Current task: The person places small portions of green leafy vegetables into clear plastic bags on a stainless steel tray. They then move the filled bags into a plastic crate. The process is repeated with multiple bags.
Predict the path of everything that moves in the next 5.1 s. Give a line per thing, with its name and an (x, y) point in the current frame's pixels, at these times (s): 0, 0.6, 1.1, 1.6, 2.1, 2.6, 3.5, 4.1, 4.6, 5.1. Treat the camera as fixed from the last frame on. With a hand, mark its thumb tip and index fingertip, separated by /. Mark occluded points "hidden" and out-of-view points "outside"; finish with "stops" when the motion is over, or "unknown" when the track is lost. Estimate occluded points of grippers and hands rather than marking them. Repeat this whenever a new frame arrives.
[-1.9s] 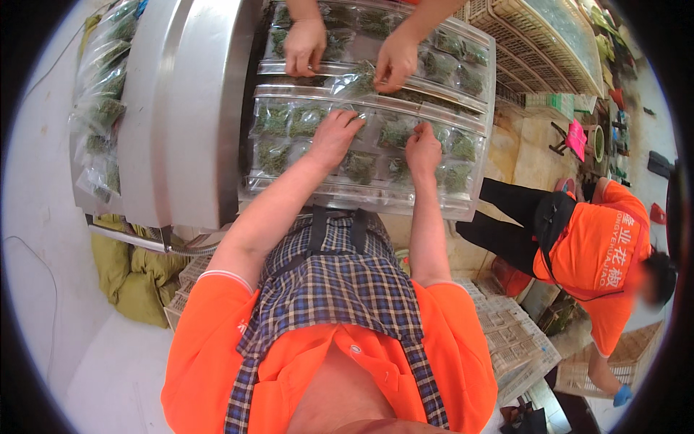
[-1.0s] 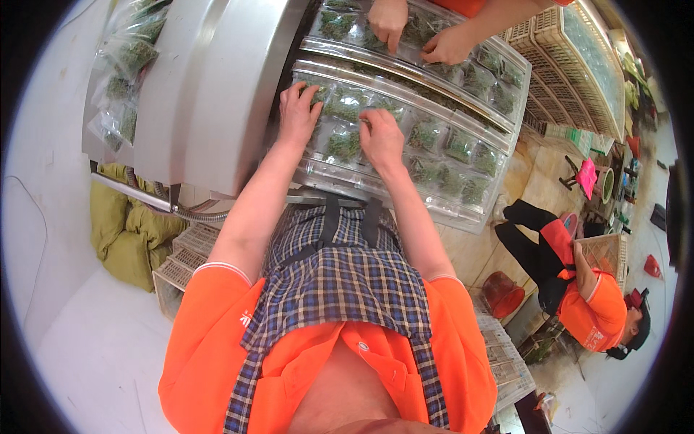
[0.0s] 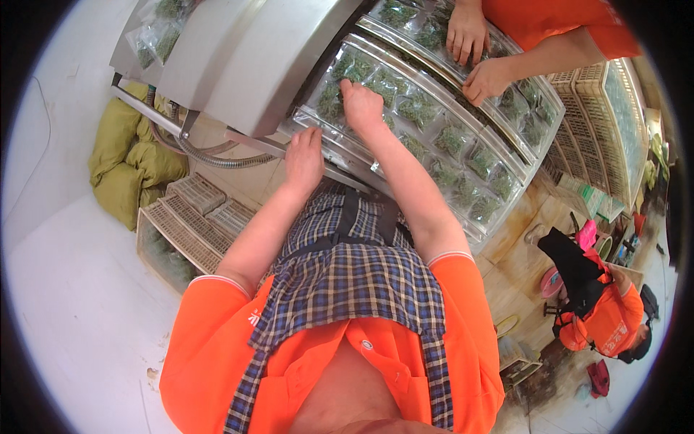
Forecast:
stainless steel vacuum sealer lid with handle: (239, 49) (239, 49) (239, 49) (224, 2) (197, 3) (329, 21) (440, 97) (380, 34) stops
bunch of vacuum-sealed bags of greens: hidden hidden hidden hidden hidden (219, 51) (219, 51) (219, 51) (185, 41) outside
left hand: (318, 150)/(320, 129) (312, 144)/(320, 122) (324, 144)/(326, 124) (310, 184)/(321, 172) (102, 132)/(103, 118) (219, 172)/(209, 162) (348, 209)/(342, 197) (205, 59)/(207, 36) (165, 41)/(165, 27) (163, 5)/(164, 4)
right hand: (349, 97)/(348, 92) (350, 93)/(347, 89) (302, 94)/(295, 85) (188, 122)/(184, 106) (181, 144)/(180, 133) (351, 244)/(365, 247) (409, 238)/(414, 232) (248, 82)/(290, 64) (186, 47)/(206, 31) (187, 25)/(202, 7)

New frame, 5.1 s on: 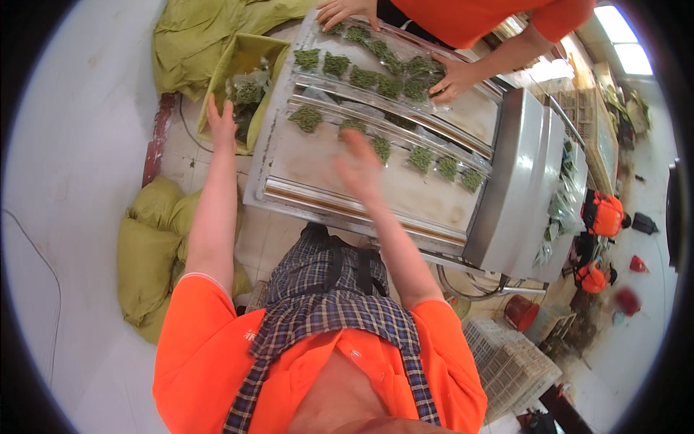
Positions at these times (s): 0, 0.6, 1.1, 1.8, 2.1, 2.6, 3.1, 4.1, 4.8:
bunch of vacuum-sealed bags of greens: (396, 152) (386, 158) (351, 170) hidden hidden hidden hidden hidden hidden
bundle of clear bags of greens: hidden hidden hidden hidden hidden (402, 414) (402, 414) (369, 392) (384, 391)
left hand: (232, 102)/(221, 98) (369, 191)/(368, 152) (348, 199)/(333, 149) (282, 90)/(280, 79) (270, 84)/(268, 79) (424, 224)/(433, 222) (367, 316)/(391, 331) (366, 345)/(363, 359) (368, 329)/(368, 340)
right hand: (341, 158)/(357, 133) (402, 179)/(423, 168) (377, 171)/(367, 137) (288, 202)/(280, 195) (343, 236)/(338, 224) (364, 255)/(371, 249) (337, 294)/(340, 296) (355, 352)/(352, 362) (352, 348)/(356, 350)

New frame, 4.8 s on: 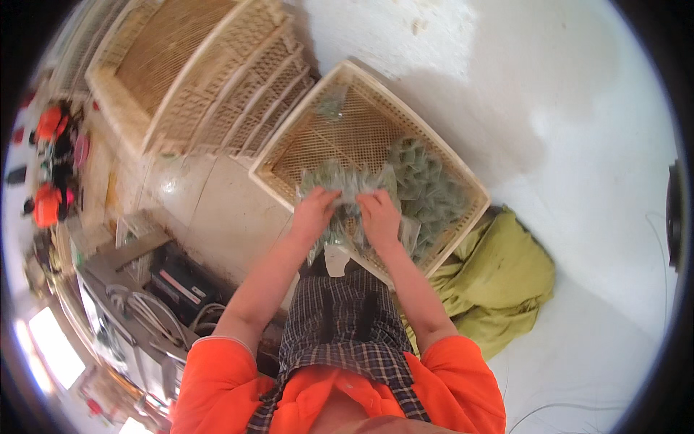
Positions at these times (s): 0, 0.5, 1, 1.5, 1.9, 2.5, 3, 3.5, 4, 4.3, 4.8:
bundle of clear bags of greens: (347, 195) (215, 362) outside outside outside outside outside stops
left hand: (330, 210)/(338, 193) (257, 318)/(245, 309) (231, 426)/(221, 425) outside outside outside outside outside outside outside outside
right hand: (363, 204)/(360, 199) (253, 308)/(248, 309) (212, 423)/(210, 425) outside outside outside outside outside outside outside outside

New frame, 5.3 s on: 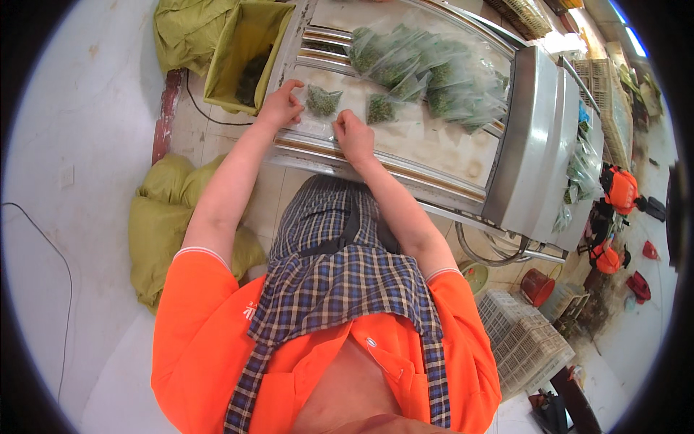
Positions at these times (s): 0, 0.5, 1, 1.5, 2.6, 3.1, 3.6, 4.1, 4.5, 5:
small clear bag of greens: (322, 103) (310, 117) hidden hidden (309, 122) stops
small clear bag of greens: (381, 107) (381, 107) (381, 111) (363, 124) (356, 132) stops
small clear bag of greens: hidden hidden hidden (404, 87) (406, 88) (407, 126) (405, 144) (424, 151) stops
small clear bag of greens: hidden hidden hidden hidden hidden hidden hidden (465, 115) (451, 144) (444, 156)
left hand: (302, 111)/(303, 90) (286, 124)/(295, 100) (339, 112)/(342, 104) (342, 117)/(342, 116) (375, 97)/(373, 93) (380, 123)/(379, 118) (371, 140)/(374, 132) (403, 114)/(401, 121) (410, 138)/(409, 130) (403, 152)/(407, 137)
right hand: (335, 124)/(341, 123) (325, 138)/(333, 134) (395, 126)/(397, 122) (374, 141)/(375, 136) (418, 91)/(417, 86) (410, 142)/(413, 140) (404, 160)/(408, 155) (440, 123)/(440, 119) (440, 161)/(441, 157) (435, 172)/(438, 170)

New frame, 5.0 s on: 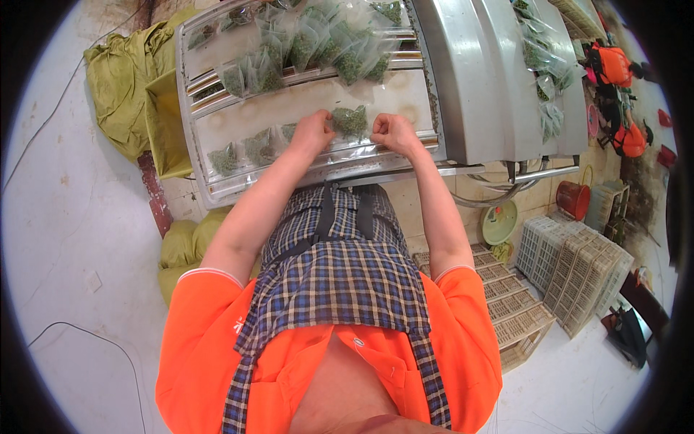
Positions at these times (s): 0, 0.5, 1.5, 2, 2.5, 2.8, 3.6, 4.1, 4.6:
small clear bag of greens: (349, 65) (356, 68) (411, 111) stops
small clear bag of greens: (376, 68) (376, 68) (376, 68) (373, 63) (375, 101) (375, 111) (376, 121) stops
small clear bag of greens: hidden hidden hidden hidden (364, 42) (364, 42) (364, 42) (364, 40) (380, 65)
left hand: (331, 134)/(330, 118) (330, 84)/(335, 92) (389, 128)/(388, 115) (362, 76)/(362, 82) (355, 113)/(356, 108) (354, 129)/(354, 112) (359, 139)/(357, 126) (357, 97)/(359, 87) (356, 56)/(357, 52)
right hand: (374, 136)/(377, 133) (367, 82)/(366, 77) (434, 119)/(431, 117) (385, 64)/(383, 60) (399, 118)/(398, 111) (399, 129)/(403, 126) (399, 136)/(404, 134) (376, 44)/(376, 44) (395, 68)/(392, 70)

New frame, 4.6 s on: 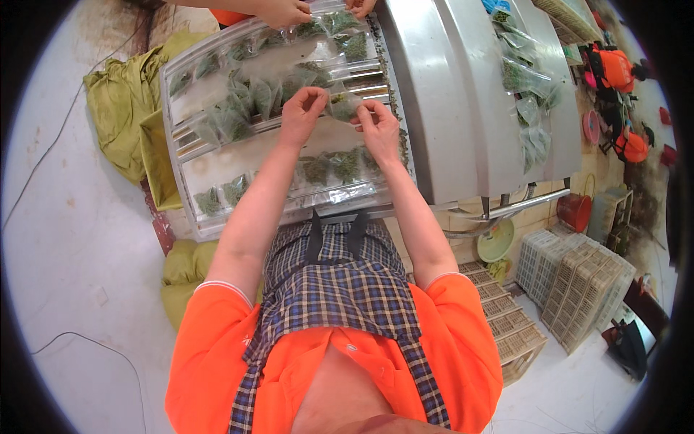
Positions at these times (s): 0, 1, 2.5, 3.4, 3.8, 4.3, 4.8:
small clear bag of greens: (344, 106) (362, 130) (378, 121) stops
small clear bag of greens: hidden hidden (313, 152) (335, 127) stops
small clear bag of greens: hidden hidden hidden (287, 97) (293, 92) (299, 153) (304, 147)
left hand: (322, 97)/(324, 92) (323, 109)/(334, 96) (294, 133)/(295, 133) (283, 129)/(287, 127) (282, 111)/(283, 96) (276, 145)/(278, 140) (250, 144)/(250, 144)
right hand: (362, 107)/(359, 109) (375, 112)/(378, 113) (341, 137)/(342, 137) (357, 104)/(364, 106) (305, 97)/(310, 96) (312, 143)/(315, 141) (317, 124)/(322, 126)

